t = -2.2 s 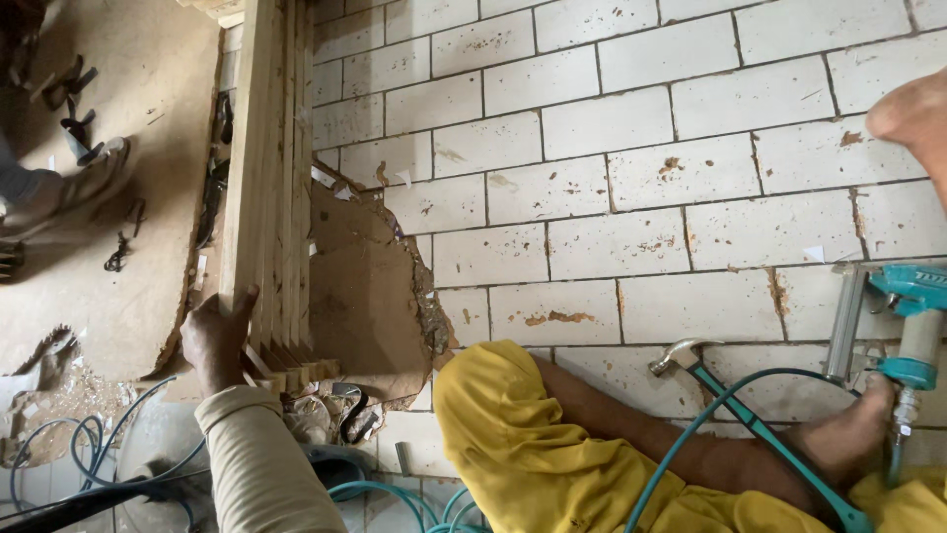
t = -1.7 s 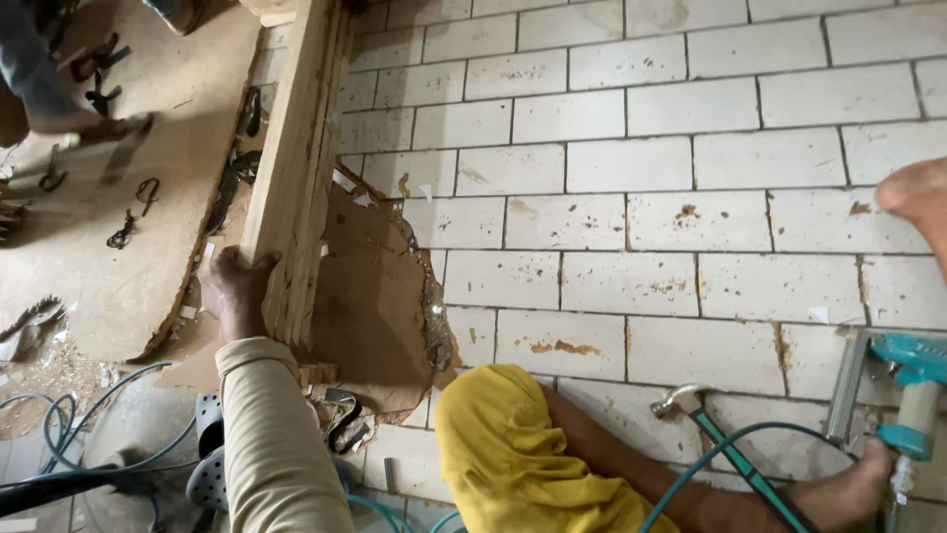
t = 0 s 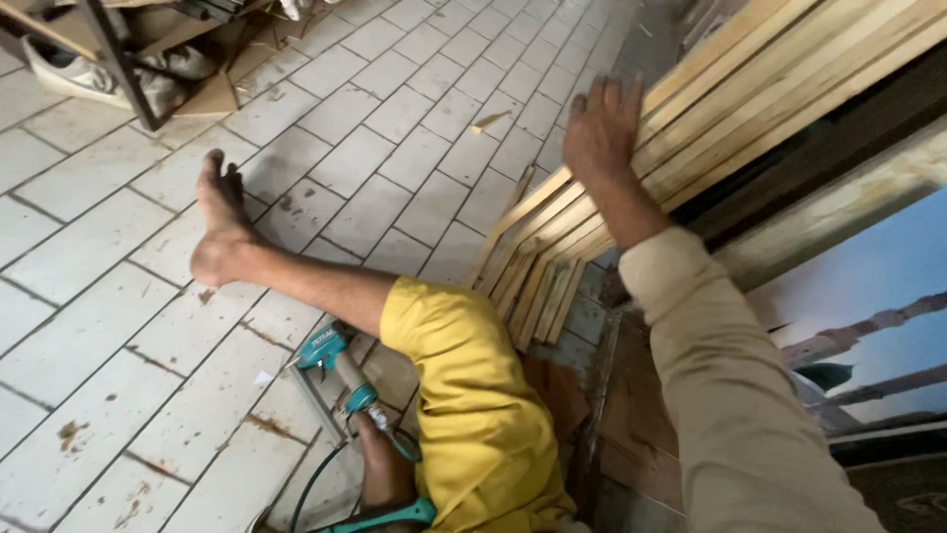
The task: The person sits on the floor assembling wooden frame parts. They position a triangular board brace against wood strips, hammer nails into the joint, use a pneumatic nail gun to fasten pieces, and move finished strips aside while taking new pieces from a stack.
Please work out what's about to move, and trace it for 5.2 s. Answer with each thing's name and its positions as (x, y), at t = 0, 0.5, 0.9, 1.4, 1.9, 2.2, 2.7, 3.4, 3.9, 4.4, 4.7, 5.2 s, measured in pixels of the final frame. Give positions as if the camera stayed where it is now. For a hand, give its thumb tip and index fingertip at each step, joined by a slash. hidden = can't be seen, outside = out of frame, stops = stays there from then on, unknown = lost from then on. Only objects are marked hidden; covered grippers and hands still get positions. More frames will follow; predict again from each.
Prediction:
long wooden strip with two crosspieces: (658, 96) (573, 98) (300, 182) outside outside outside (12, 494) (12, 494) (12, 494) (12, 494) (12, 494) outside
brown triangular board brace: hidden hidden hidden hidden hidden hidden hidden hidden hidden (546, 355) outside (184, 525)
right hand: (561, 142)/(583, 98) (591, 71)/(591, 65) outside outside (387, 392)/(384, 360) (373, 385)/(388, 339) (352, 371)/(367, 335) (554, 394)/(562, 381) (559, 375)/(559, 384) (550, 359)/(551, 341) outside/(294, 526) (268, 435)/(243, 442)

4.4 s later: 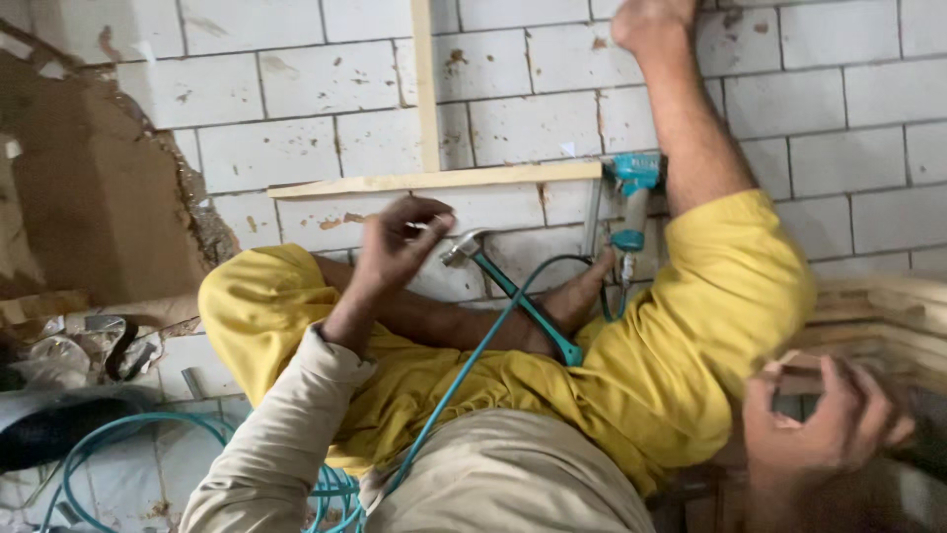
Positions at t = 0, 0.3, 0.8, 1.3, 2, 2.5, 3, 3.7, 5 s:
long wooden strip with two crosspieces: (423, 52) (423, 52) outside (403, 22) stops
brown triangular board brace: (784, 370) (501, 255) (444, 172) (449, 157) (456, 168) (450, 165) (451, 166) (458, 164) (468, 161)
teal pneumatic nail gun: (630, 200) (630, 200) (630, 200) (630, 200) (630, 200) (630, 200) (630, 200) (645, 186) (517, 191)
left hand: (446, 224)/(446, 216) (492, 266)/(503, 254) (397, 170)/(399, 161) (404, 166)/(405, 160) (421, 201)/(418, 176) (417, 191)/(409, 181) (416, 195)/(412, 181) (428, 191)/(424, 179) (440, 193)/(436, 182)
right hand: (783, 376)/(810, 368) (522, 287)/(519, 245) (525, 177)/(510, 164) (497, 200)/(503, 161) (506, 184)/(501, 165) (502, 180)/(497, 162) (513, 183)/(518, 153) (624, 178)/(643, 168) (503, 191)/(515, 189)

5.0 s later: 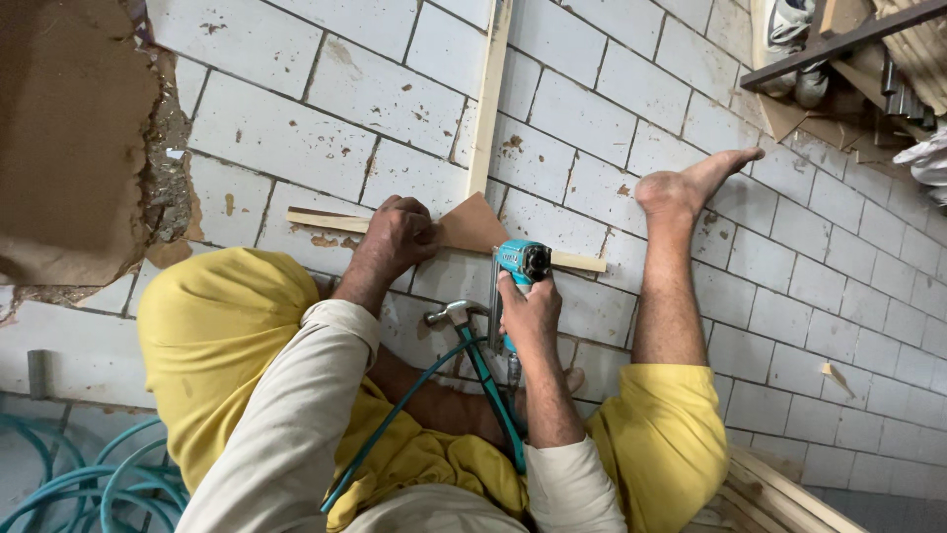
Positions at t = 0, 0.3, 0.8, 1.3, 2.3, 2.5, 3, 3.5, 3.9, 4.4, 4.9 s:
brown triangular board brace: (473, 227) (479, 229) (519, 219) (517, 216) (506, 225) stops
teal pneumatic nail gun: (518, 281) (557, 299) (557, 284) (544, 273) (558, 272) (566, 266) (543, 235) (539, 234) (542, 244) (541, 259) (564, 305)
left hand: (433, 243)/(435, 231) (437, 243)/(436, 233) (476, 246)/(483, 237) (481, 246)/(489, 236) (475, 245)/(478, 206) (489, 226)/(469, 216) (488, 229)/(485, 218) (488, 230)/(485, 219) (488, 228)/(485, 219) (487, 227)/(484, 219) (476, 249)/(473, 213)
right hand: (503, 274)/(511, 274) (544, 289)/(547, 284) (541, 274)/(545, 281) (532, 264)/(536, 267) (540, 262)/(540, 266) (551, 260)/(548, 267) (526, 231)/(527, 240) (526, 229)/(531, 238) (525, 240)/(529, 253) (526, 261)/(530, 270) (556, 292)/(553, 291)

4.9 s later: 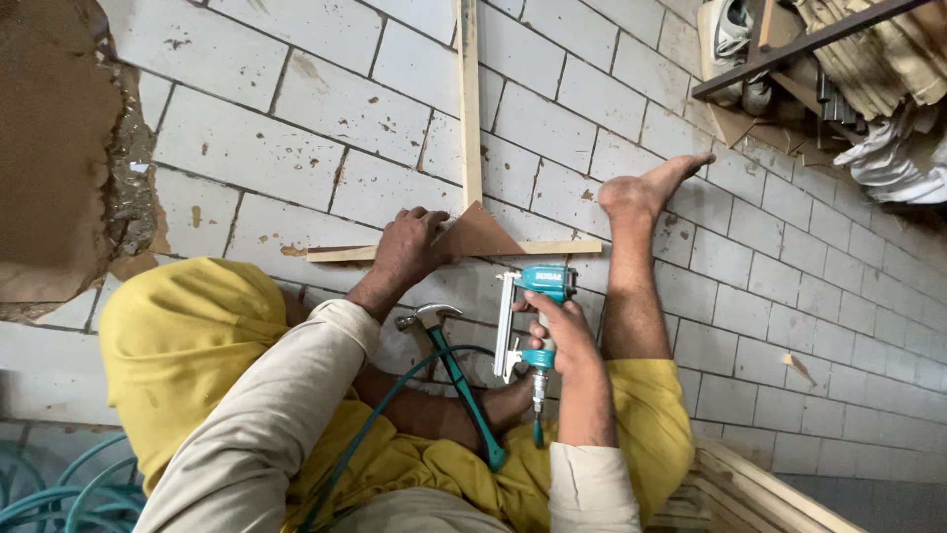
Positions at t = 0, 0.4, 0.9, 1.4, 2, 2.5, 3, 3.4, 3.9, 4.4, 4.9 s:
long wooden strip with two crosspieces: (469, 86) outside (500, 137) (390, 198) outside (487, 22) (482, 53) (479, 85) (481, 97) (485, 96) (488, 85)
brown triangular board brace: (476, 235) (498, 235) (664, 355) (755, 364) outside outside hidden hidden hidden hidden hidden
teal pneumatic nail gun: (537, 308) (529, 314) (554, 317) (554, 317) (554, 317) (554, 317) (554, 317) (552, 313) (555, 265) (494, 255) (490, 253)
left hand: (449, 256)/(445, 221) (418, 239)/(412, 218) (357, 227)/(337, 125) (51, 101)/(14, 22) outside (433, 72)/(402, 25) (367, 263)/(366, 214) (404, 272)/(409, 232) (418, 282)/(428, 237) (423, 284)/(443, 231) (429, 286)/(441, 216)
right hand: (528, 295)/(526, 295) (535, 292)/(552, 291) (796, 178)/(739, 179) (738, 167)/(718, 180) (751, 164)/(697, 166) (768, 160)/(724, 154) (540, 304)/(576, 288) (535, 296)/(546, 292) (552, 290)/(576, 248) (500, 289)/(509, 269) (502, 286)/(511, 254)

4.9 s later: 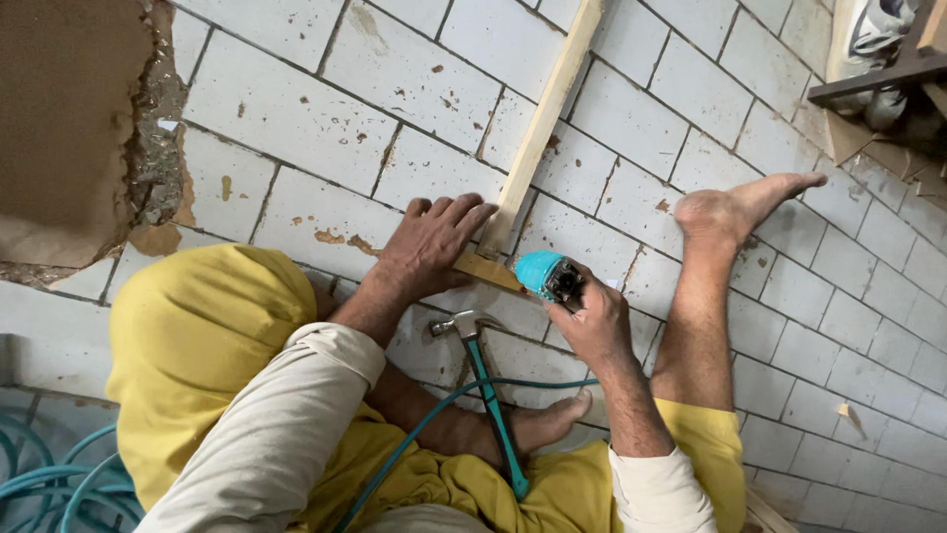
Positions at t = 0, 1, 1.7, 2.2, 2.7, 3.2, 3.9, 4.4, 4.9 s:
long wooden strip with two crosspieces: (570, 62) (573, 60) (572, 56) (574, 47) (575, 39) (572, 39) (613, 92) (638, 124) (659, 191)
teal pneumatic nail gun: (549, 278) (548, 280) (541, 274) (538, 272) (537, 270) (529, 266) (600, 298) (617, 323) (617, 323)
left hand: (466, 284)/(490, 209) (481, 287)/(499, 235) (485, 283)/(505, 230) (487, 282)/(506, 229) (490, 280)/(507, 227) (486, 277)/(507, 228) (449, 259)/(458, 221) (436, 264)/(438, 236) (434, 192)/(390, 123)
right hand: (546, 297)/(562, 264) (545, 298)/(558, 269) (542, 296)/(555, 257) (538, 293)/(552, 257) (536, 289)/(549, 255) (529, 286)/(541, 252) (577, 315)/(609, 279) (707, 378)/(787, 369) (750, 199)/(799, 179)

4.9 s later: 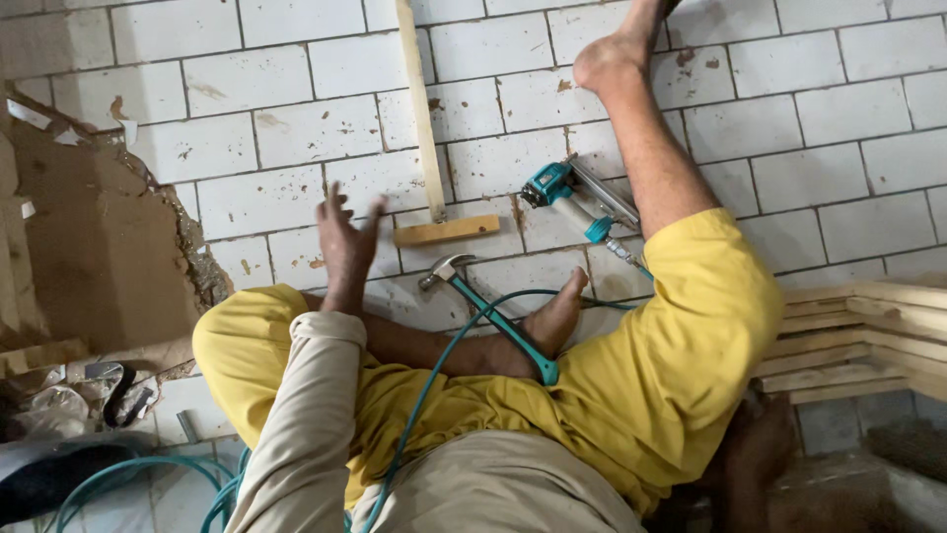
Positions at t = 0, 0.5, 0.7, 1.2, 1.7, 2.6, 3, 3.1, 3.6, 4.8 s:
brown triangular board brace: hidden hidden (856, 368) (448, 217) (448, 225) (450, 224) (459, 223) stops
teal pneumatic nail gun: (574, 200) (574, 200) (574, 200) (574, 200) (574, 200) (574, 200) (571, 192) (563, 183) (479, 178) (493, 203)
left hand: (385, 198)/(331, 173) (312, 191)/(323, 197) (334, 200)/(336, 197) (403, 240)/(406, 228) (414, 257)/(412, 236) (424, 250)/(417, 241) (426, 246)/(422, 241) (427, 248)/(424, 240) (435, 256)/(432, 248) (437, 242)/(435, 243)
right hand: (597, 29)/outside (602, 23)/outside (723, 137)/(740, 114) (502, 233)/(494, 225) (500, 241)/(493, 234) (492, 245)/(495, 226) (574, 222)/(575, 163) (572, 203)/(572, 155) (494, 197)/(489, 170) (510, 221)/(505, 183)

